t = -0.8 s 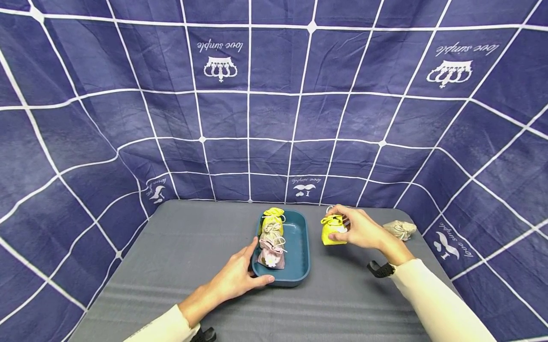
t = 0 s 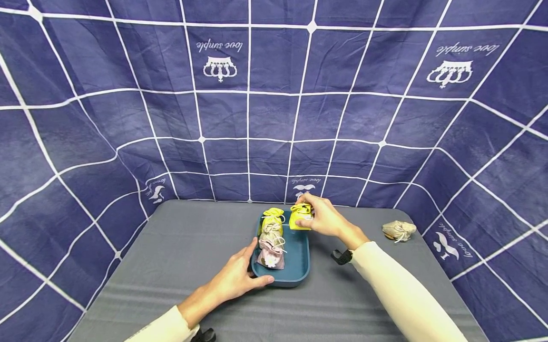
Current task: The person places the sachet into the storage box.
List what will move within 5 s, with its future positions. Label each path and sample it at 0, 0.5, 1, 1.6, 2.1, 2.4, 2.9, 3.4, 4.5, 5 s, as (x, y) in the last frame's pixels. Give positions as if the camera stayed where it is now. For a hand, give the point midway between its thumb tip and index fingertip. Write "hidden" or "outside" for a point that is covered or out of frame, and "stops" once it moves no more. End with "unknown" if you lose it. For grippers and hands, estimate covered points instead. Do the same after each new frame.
yellow drawstring sachet: (301, 218) (293, 217) (290, 221) (291, 229) stops
right hand: (294, 217) (287, 216) (285, 220) (284, 229) (285, 224) (291, 221) (313, 218) (340, 220) (388, 226) (387, 235)

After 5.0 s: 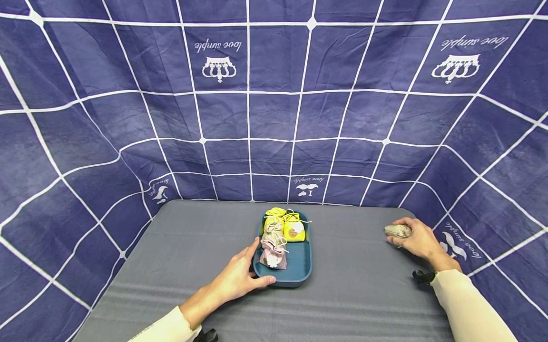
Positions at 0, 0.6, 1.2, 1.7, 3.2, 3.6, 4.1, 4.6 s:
beige drawstring sachet: (398, 231) (388, 235) (384, 233) (368, 232) (318, 229) (305, 232) (296, 235) (295, 240)
right hand: (392, 235) (383, 235) (379, 234) (362, 233) (317, 232) (303, 234) (295, 237) (294, 242)

